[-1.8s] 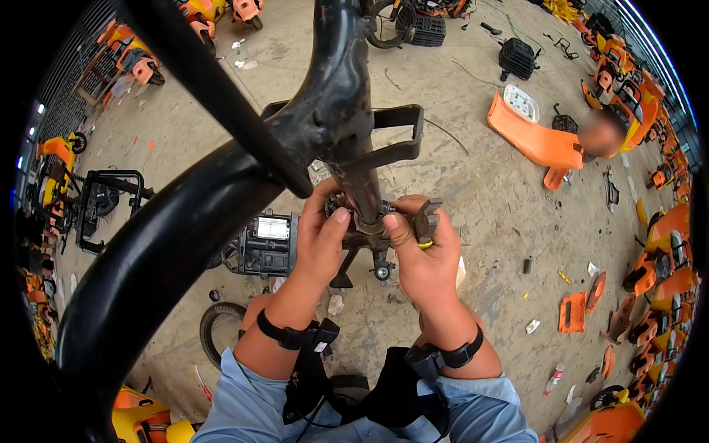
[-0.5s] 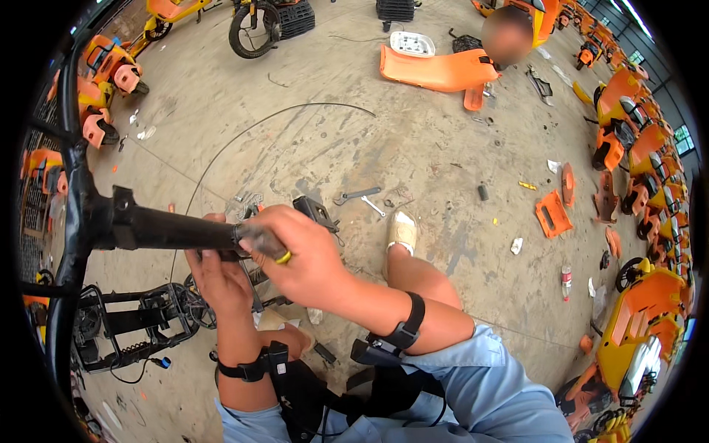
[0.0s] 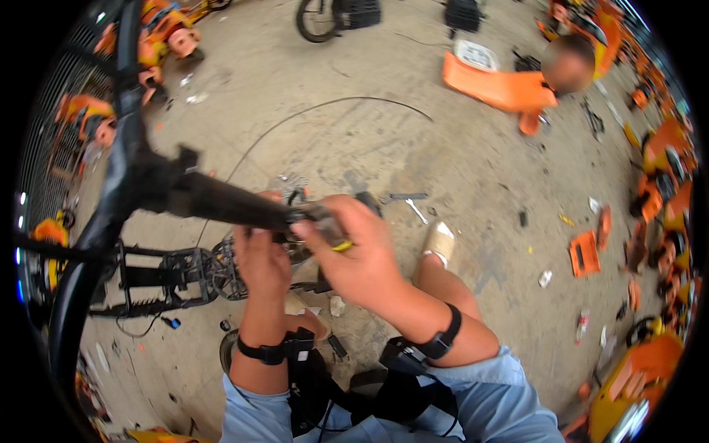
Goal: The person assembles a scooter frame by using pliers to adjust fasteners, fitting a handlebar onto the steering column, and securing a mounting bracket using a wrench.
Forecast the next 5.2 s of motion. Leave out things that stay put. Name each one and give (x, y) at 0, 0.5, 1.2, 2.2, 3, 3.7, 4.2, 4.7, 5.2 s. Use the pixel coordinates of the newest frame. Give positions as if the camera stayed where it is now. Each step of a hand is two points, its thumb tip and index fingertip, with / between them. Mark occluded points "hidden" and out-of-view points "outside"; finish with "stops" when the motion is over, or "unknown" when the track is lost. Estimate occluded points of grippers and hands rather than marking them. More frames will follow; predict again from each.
black handlebar with stem: (144, 179) (162, 149) (164, 153) (177, 162) (161, 168) (167, 164) stops
green and yellow pliers: (330, 230) (352, 221) (344, 214) (337, 223) (404, 218) (391, 237) (378, 329) (410, 322) (398, 292)
dark metal bolt: (295, 216) (308, 210) (305, 211) (310, 214) (403, 163) (346, 241) (319, 307) (315, 320) (319, 324)
left hand: (255, 227)/(262, 198) (266, 220)/(272, 195) (269, 222)/(268, 194) (292, 231)/(279, 188) (283, 230)/(268, 186) (301, 304)/(227, 263) (316, 317)/(308, 302) (311, 310)/(316, 307) (330, 324)/(331, 314)
right hand: (300, 230)/(313, 211) (310, 226)/(325, 210) (304, 221)/(319, 211) (303, 232)/(310, 202) (424, 161)/(396, 169) (357, 236)/(355, 238) (347, 298)/(335, 300) (400, 311)/(400, 307) (400, 309)/(407, 301)

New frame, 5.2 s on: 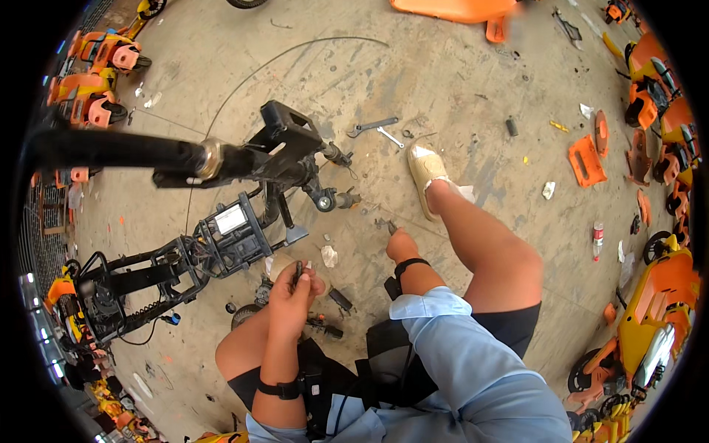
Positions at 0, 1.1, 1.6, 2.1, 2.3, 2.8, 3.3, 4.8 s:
green and yellow pliers: (389, 227) hidden hidden (393, 252) stops
dark metal bolt: (296, 277) (319, 263) (321, 243) (307, 259) (317, 294) (325, 329) (346, 336) (365, 335)
small metal nut: hidden hidden hidden (325, 230) (333, 283) (344, 319) (367, 325) (377, 332)
left hand: (307, 274)/(307, 263) (327, 266)/(324, 254) (327, 248)/(325, 234) (299, 284)/(302, 251) (306, 318)/(310, 281) (313, 348)/(319, 326) (336, 357)/(341, 335) (355, 345)/(363, 326)
right hand: (395, 244)/(401, 234) (364, 185)/(364, 183) (367, 182)/(375, 182) (334, 234)/(327, 214) (343, 292)/(333, 265) (351, 327)/(341, 311) (367, 327)/(366, 316) (382, 331)/(377, 317)

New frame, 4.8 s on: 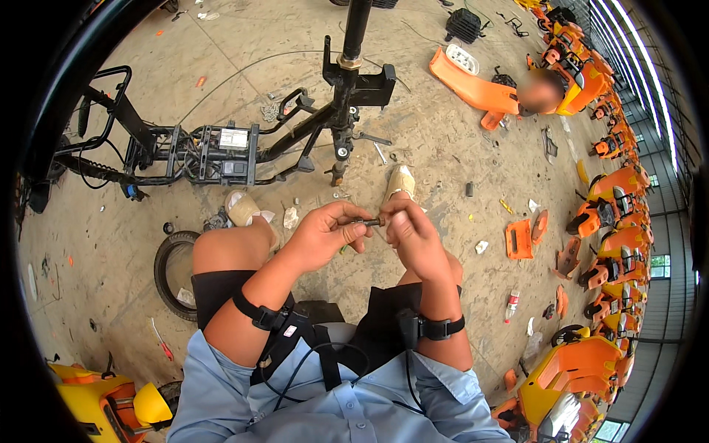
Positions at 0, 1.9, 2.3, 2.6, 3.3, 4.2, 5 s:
dark metal bolt: (371, 223) (369, 222) (368, 219) (362, 223) (357, 225) (359, 213) (349, 218)
left hand: (361, 229)/(368, 219) (365, 226)/(372, 217) (363, 227)/(370, 216) (359, 230)/(366, 220) (356, 233)/(361, 221) (348, 217)/(361, 206) (330, 184)/(325, 164)
right hand: (396, 211)/(383, 213) (383, 216)/(382, 230) (384, 213)/(380, 229) (377, 214)/(375, 222) (371, 210)/(367, 230) (367, 195)/(366, 221) (349, 213)/(352, 231)

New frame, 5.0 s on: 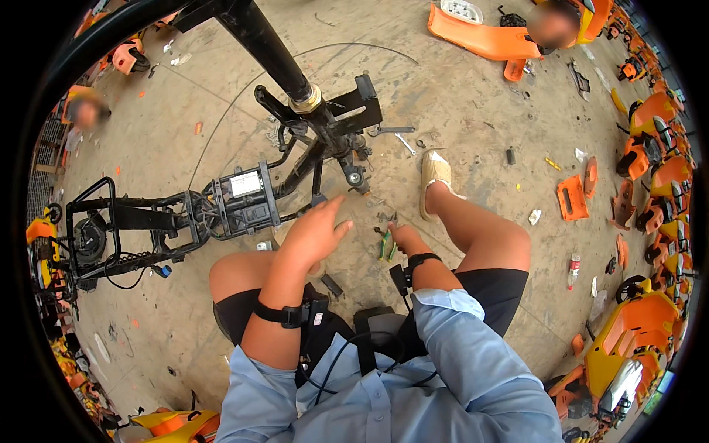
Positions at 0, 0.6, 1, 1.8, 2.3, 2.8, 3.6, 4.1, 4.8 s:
black handlebar with stem: (233, 13) (233, 13) outside hidden (568, 93) (465, 252) (385, 230) (384, 248) (374, 252)
dark metal bolt: (391, 225) (373, 229) hidden hidden hidden hidden hidden hidden hidden
left hand: (351, 223)/(341, 198) (357, 203)/(352, 201) (362, 206)/(356, 192) (365, 206)/(360, 189) (373, 219)/(369, 200) (349, 239)/(342, 172) (326, 248)/(313, 186) (310, 260)/(338, 207) (317, 228)/(340, 239)
right hand: (389, 221)/(397, 238) (398, 112)/(403, 100) (248, 49)/(275, 30) outside (533, 98)/(534, 124) (425, 270)/(407, 264) (370, 274)/(352, 259) (376, 272)/(363, 262) (374, 243)/(375, 229)

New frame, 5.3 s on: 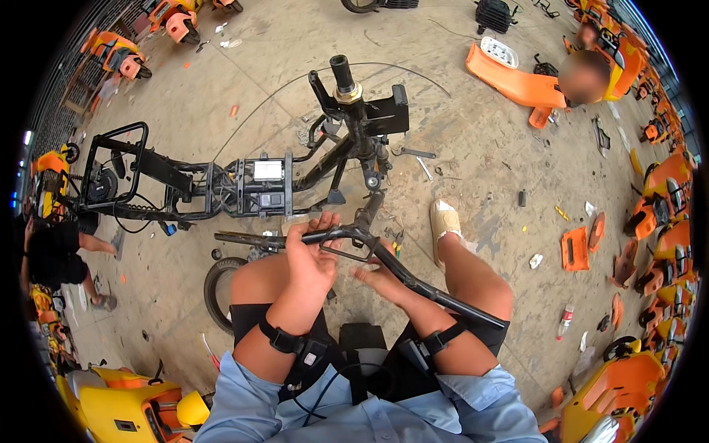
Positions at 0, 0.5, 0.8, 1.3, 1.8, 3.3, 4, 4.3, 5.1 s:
black handlebar with stem: (361, 230) (379, 227) (407, 215) (458, 201) (456, 200) (453, 193) (351, 160) (431, 215) (396, 180)
left hand: (308, 223)/(317, 223) (324, 225)/(337, 213) (368, 240)/(367, 211) (373, 254)/(382, 244) (370, 261)/(367, 235) (322, 229)/(310, 227) (261, 194)/(255, 212) (258, 203)/(224, 201) (251, 206)/(244, 201)
right hand: (352, 271)/(374, 238) (358, 260)/(384, 222) (427, 224)/(410, 208) (476, 203)/(461, 184) (477, 202)/(461, 187) (550, 268)/(574, 245) (557, 261)/(560, 253) (538, 283)/(543, 284) (506, 262)/(503, 256)

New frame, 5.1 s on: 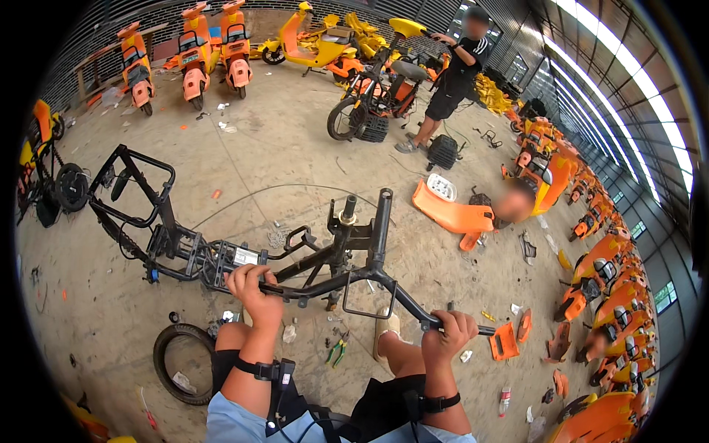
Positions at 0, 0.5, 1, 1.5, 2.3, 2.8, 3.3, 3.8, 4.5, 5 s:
black handlebar with stem: (373, 272) (363, 272) (357, 275) (358, 280) (351, 282) (343, 296) (350, 297) (356, 313) (357, 320) (354, 291)
left hand: (266, 276)/(265, 270) (263, 279)/(260, 276) (272, 286)/(268, 285) (276, 288)/(265, 294) (290, 309)/(282, 303) (304, 317)/(292, 317) (298, 303)/(296, 305) (296, 302)/(297, 305) (297, 304)/(298, 307) (306, 307)/(297, 310)
right hand: (437, 323)/(435, 316) (423, 321)/(421, 315) (411, 316)/(409, 313) (404, 323)/(411, 321) (409, 309)/(415, 312) (395, 325)/(401, 326) (402, 309)/(410, 317) (407, 305)/(414, 314) (406, 306)/(414, 313) (404, 314)/(411, 321)

